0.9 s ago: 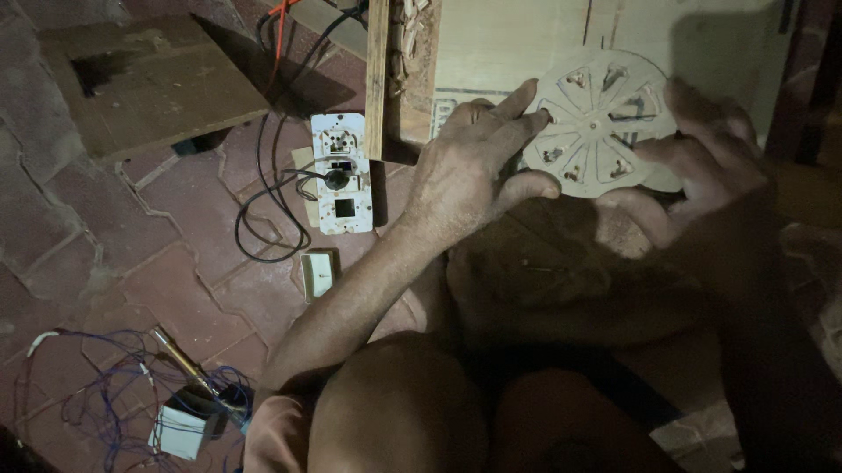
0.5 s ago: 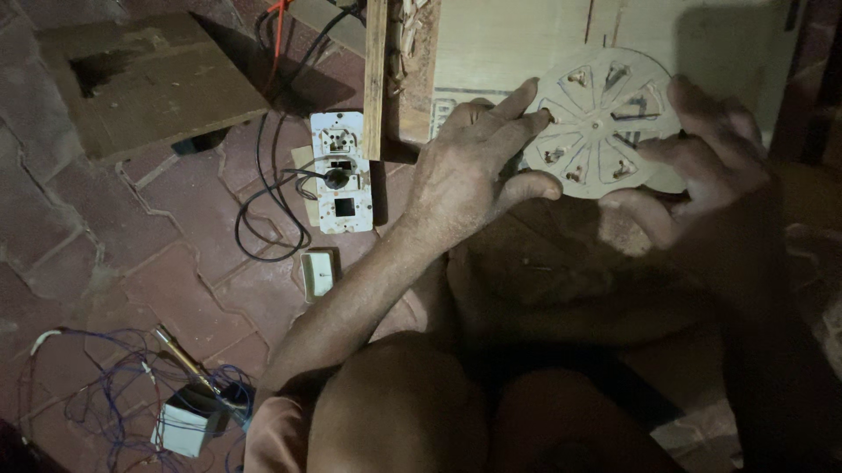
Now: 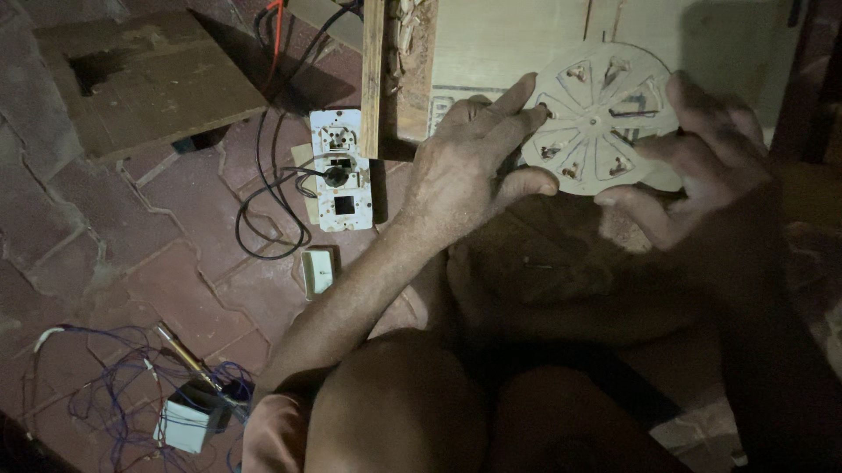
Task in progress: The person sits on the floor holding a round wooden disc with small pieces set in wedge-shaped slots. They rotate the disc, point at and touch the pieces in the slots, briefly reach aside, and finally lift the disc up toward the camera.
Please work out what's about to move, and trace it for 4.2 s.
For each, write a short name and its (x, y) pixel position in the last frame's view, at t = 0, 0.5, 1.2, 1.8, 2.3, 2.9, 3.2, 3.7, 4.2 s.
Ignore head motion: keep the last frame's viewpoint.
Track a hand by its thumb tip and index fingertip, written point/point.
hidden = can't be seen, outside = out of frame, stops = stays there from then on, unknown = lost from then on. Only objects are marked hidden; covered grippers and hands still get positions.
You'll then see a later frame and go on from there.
left hand: (554, 196)/(537, 114) (554, 193)/(538, 109) (551, 193)/(537, 106) (552, 199)/(533, 109) (554, 189)/(535, 105) (557, 188)/(536, 100) stops
right hand: (600, 203)/(645, 147) (600, 202)/(650, 145) (596, 214)/(635, 153) (600, 203)/(644, 148) (595, 201)/(647, 148) (596, 199)/(647, 144) (599, 200)/(633, 154) (597, 196)/(647, 144) (595, 207)/(613, 173)

